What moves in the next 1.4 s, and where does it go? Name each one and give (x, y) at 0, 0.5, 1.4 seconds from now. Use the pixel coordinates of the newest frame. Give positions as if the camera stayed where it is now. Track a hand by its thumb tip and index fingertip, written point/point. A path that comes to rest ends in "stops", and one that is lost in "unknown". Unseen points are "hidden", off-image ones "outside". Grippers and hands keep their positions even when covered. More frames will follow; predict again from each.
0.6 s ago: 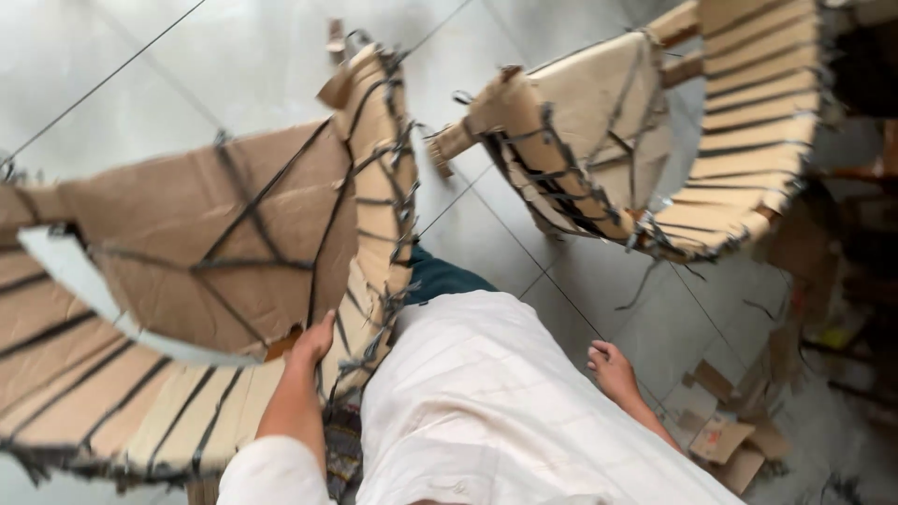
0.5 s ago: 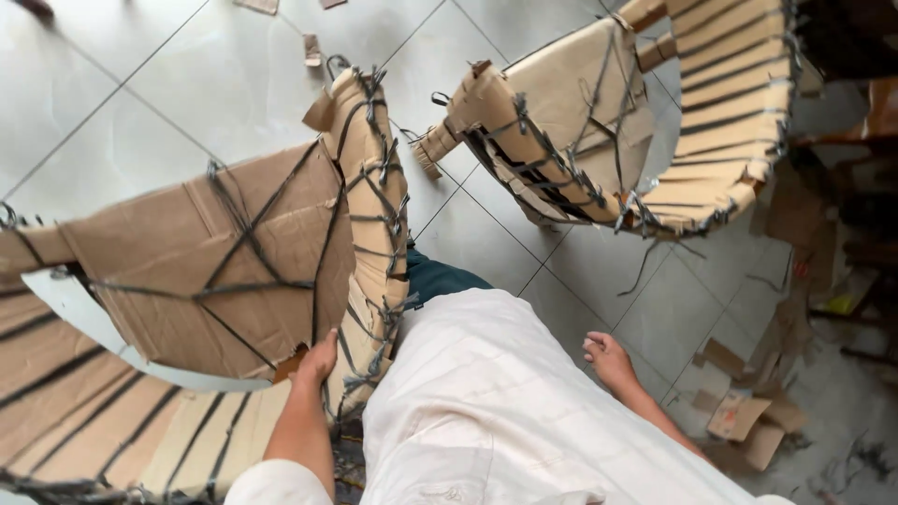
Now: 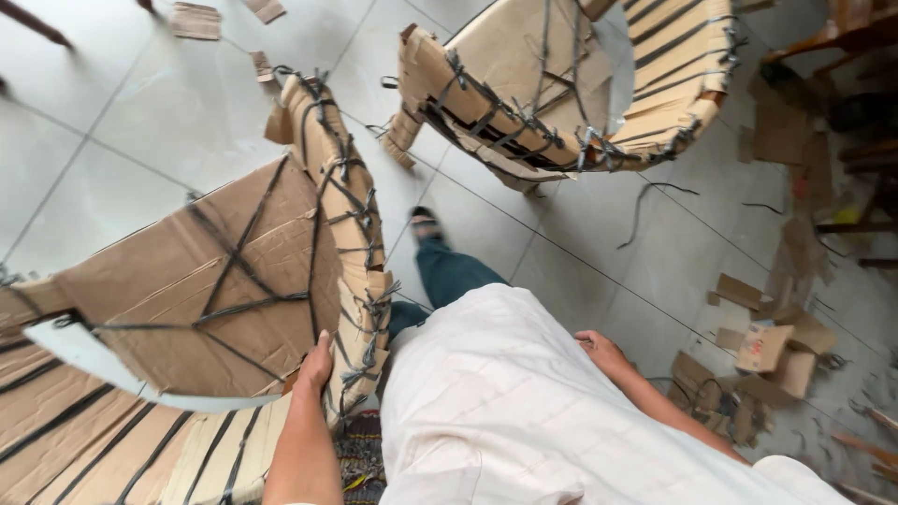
cardboard-wrapped chair with darker brown seat: (217, 330) (249, 326) (249, 326)
left hand: (328, 331)/(325, 349) (322, 337)/(302, 343) (679, 130)/(678, 110)
right hand: (577, 343)/(577, 338) (604, 218)/(597, 217) (638, 348)/(629, 349)

